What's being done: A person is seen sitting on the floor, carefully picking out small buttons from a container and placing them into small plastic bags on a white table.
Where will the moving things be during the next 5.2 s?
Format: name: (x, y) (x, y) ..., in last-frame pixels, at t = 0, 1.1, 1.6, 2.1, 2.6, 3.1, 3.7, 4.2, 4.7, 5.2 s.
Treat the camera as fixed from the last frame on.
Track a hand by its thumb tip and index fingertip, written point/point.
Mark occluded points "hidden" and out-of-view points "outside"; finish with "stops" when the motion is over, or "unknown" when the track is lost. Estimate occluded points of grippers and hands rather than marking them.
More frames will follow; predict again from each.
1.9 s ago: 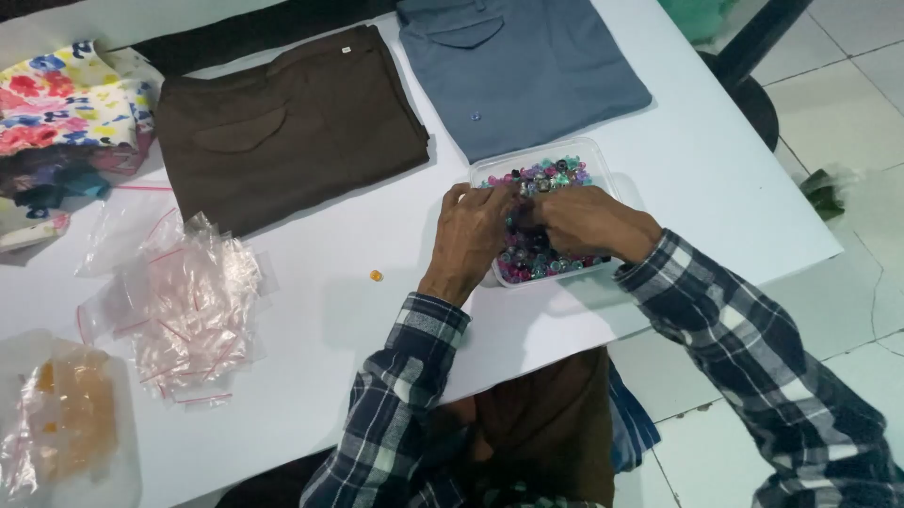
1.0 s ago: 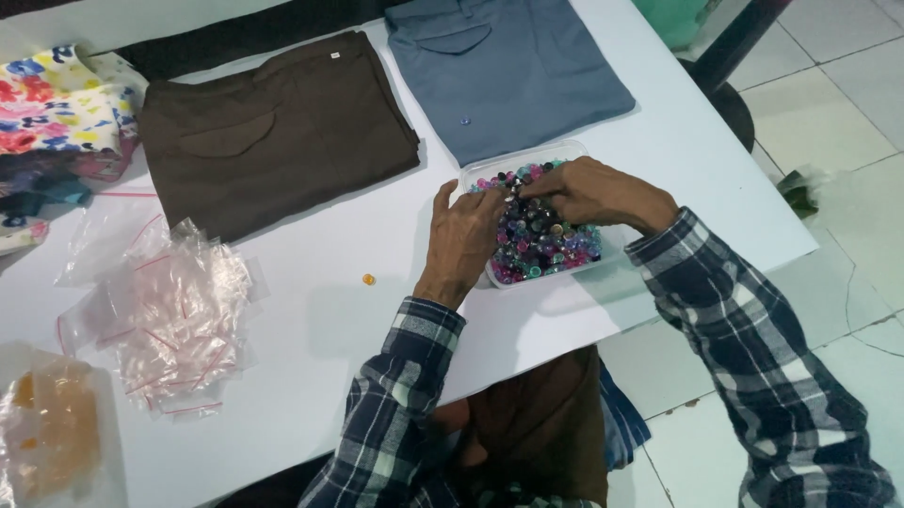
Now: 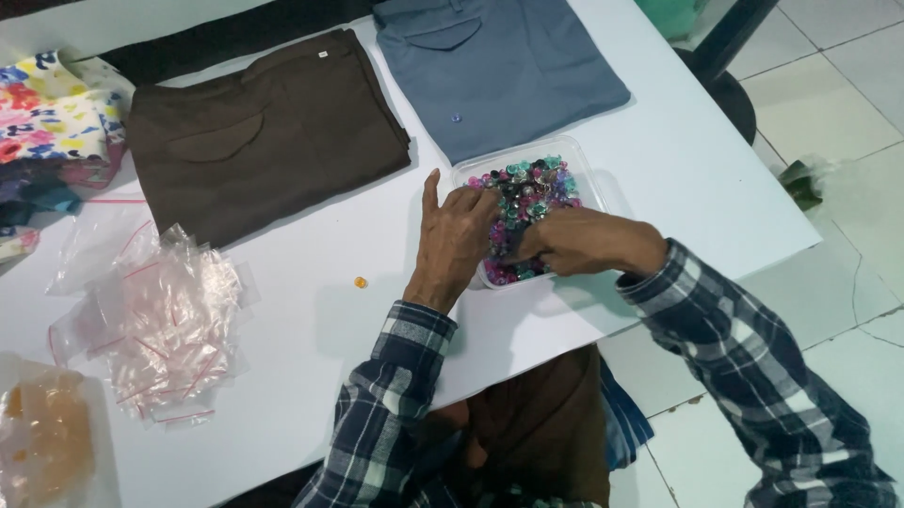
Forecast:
right hand: (541, 258)/(520, 260) (540, 221)/(516, 224) (524, 259)/(515, 264) (552, 214)/(513, 211) (555, 261)/(536, 269) (519, 221)/(519, 220) (504, 264)/(507, 259) (527, 235)/(505, 212) (530, 258)/(512, 265) (524, 253)/(525, 262)

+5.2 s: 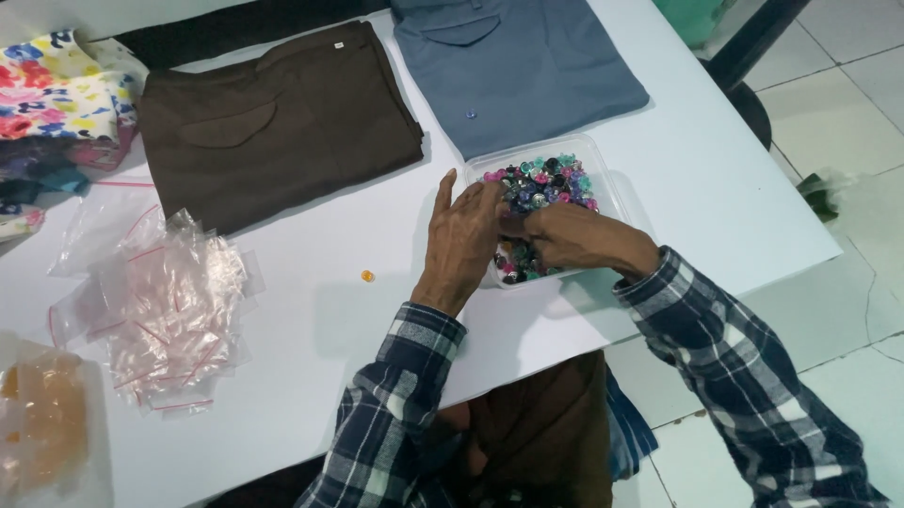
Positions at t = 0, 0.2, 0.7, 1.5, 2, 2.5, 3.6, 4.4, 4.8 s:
small orange button: hidden hidden hidden hidden (513, 203) (426, 266) (376, 280) stops
left hand: (506, 209)/(504, 198) (505, 206)/(503, 196) (505, 209)/(502, 201) (505, 208)/(503, 199) (504, 204)/(504, 196) (421, 275)/(418, 266) (370, 299)/(347, 277) (506, 252)/(525, 231) (500, 244)/(521, 231)
right hand: (536, 251)/(536, 261) (558, 223)/(522, 218) (525, 249)/(528, 252) (535, 220)/(518, 215) (520, 205)/(506, 188) (429, 274)/(418, 264) (376, 297)/(368, 268) (584, 261)/(557, 269) (580, 211)/(537, 208)

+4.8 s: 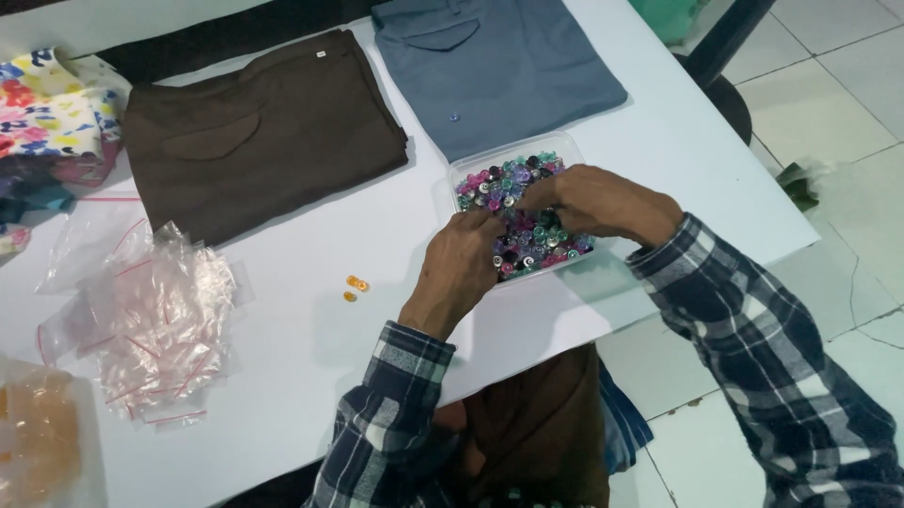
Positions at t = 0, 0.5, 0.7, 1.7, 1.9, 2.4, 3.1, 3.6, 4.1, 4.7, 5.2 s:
left hand: (484, 247)/(505, 233) (486, 246)/(510, 235) (484, 247)/(507, 237) (477, 241)/(496, 219) (478, 243)/(493, 227) (488, 243)/(497, 225) (521, 244)/(524, 220) (511, 239)/(514, 213) (491, 228)/(504, 210) (515, 233)/(517, 216) (508, 228)/(514, 220)
right hand: (561, 210)/(519, 210) (571, 257)/(565, 257) (556, 239)/(537, 243) (537, 245)/(521, 256) (536, 222)/(498, 221) (574, 239)/(558, 241) (532, 227)/(518, 231) (534, 225)/(520, 219) (529, 234)/(518, 231) (523, 220)/(508, 220) (563, 187)/(552, 184)

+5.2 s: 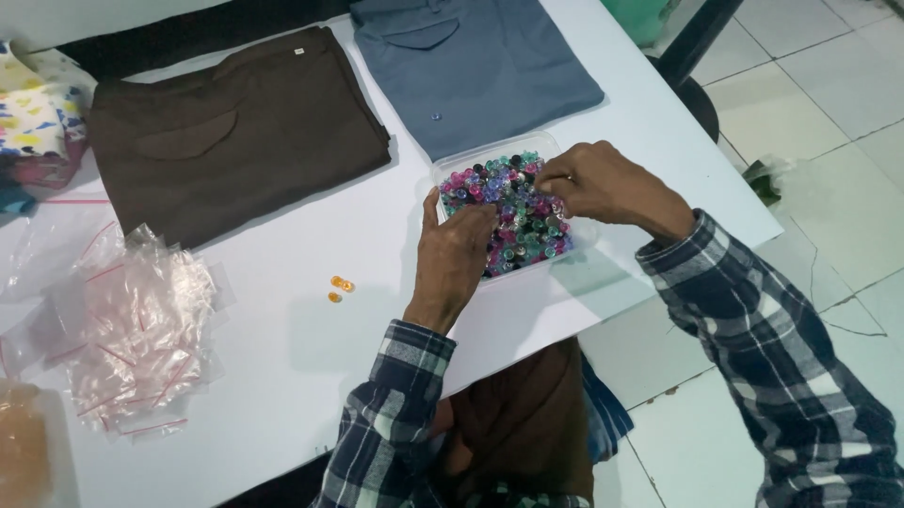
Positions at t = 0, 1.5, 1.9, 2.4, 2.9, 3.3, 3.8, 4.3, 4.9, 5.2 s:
left hand: (493, 225)/(499, 217) (482, 226)/(487, 215) (486, 227)/(487, 215) (484, 226)/(485, 212) (489, 223)/(491, 205) (482, 227)/(487, 210) (480, 226)/(489, 208) (474, 241)/(485, 213) (479, 226)/(482, 209) (478, 221)/(484, 205)
right hand: (546, 184)/(535, 181) (534, 216)/(494, 217) (571, 210)/(541, 224) (539, 246)/(526, 259) (523, 261)/(520, 278) (523, 249)/(521, 262) (546, 209)/(508, 200) (562, 210)/(520, 200) (528, 226)/(514, 223) (516, 215)/(499, 204)

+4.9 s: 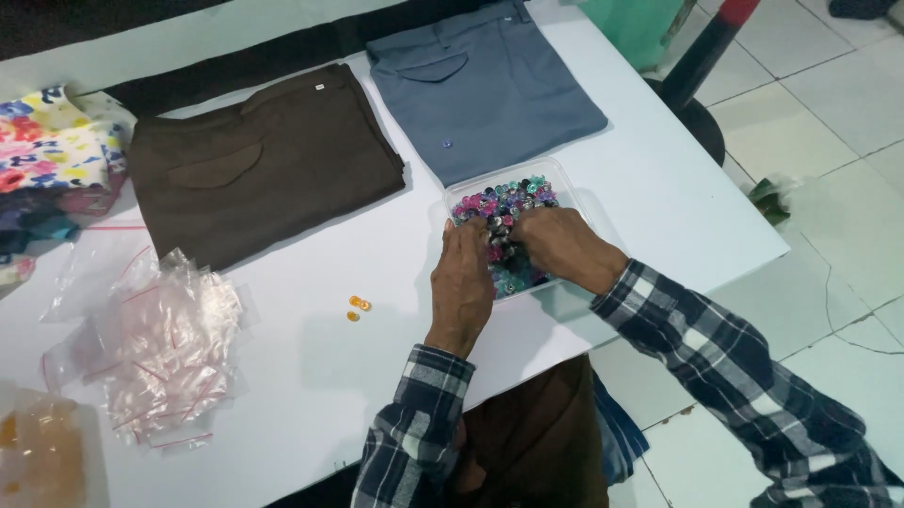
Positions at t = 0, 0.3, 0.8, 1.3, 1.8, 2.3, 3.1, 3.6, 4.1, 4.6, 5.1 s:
small orange button: hidden hidden (439, 293) (367, 317) (367, 317) (375, 312) stops
left hand: (484, 244)/(487, 228) (483, 239)/(487, 224) (401, 312)/(394, 303) (356, 330)/(352, 322) (351, 329)/(346, 321) (377, 338)/(363, 328) (477, 252)/(492, 222) (475, 252)/(498, 238) (469, 259)/(492, 224) (477, 259)/(502, 230) (478, 262)/(495, 235)
right hand: (531, 244)/(518, 241) (519, 233)/(503, 223) (429, 308)/(424, 298) (361, 323)/(357, 315) (360, 319)/(358, 310) (397, 336)/(383, 311) (485, 226)/(502, 272) (526, 195)/(535, 270) (489, 220)/(496, 264) (530, 178)/(516, 218) (536, 260)/(524, 251)

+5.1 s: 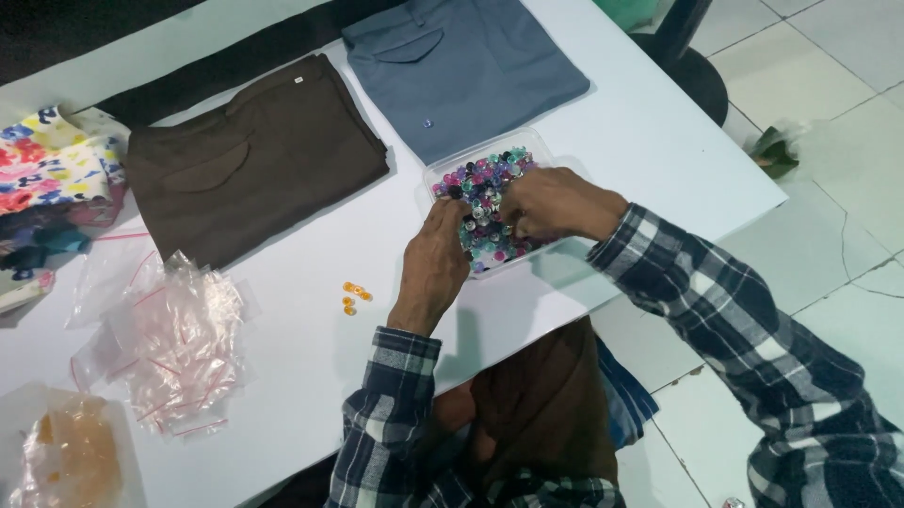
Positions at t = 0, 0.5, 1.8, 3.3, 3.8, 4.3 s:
left hand: (457, 238)/(471, 211) (487, 220)/(487, 197) (465, 211)/(473, 197) stops
right hand: (516, 232)/(505, 224) (494, 205)/(486, 212) (524, 197)/(496, 198) (500, 210)/(484, 208) (500, 215)/(487, 216) (509, 208)/(497, 205)

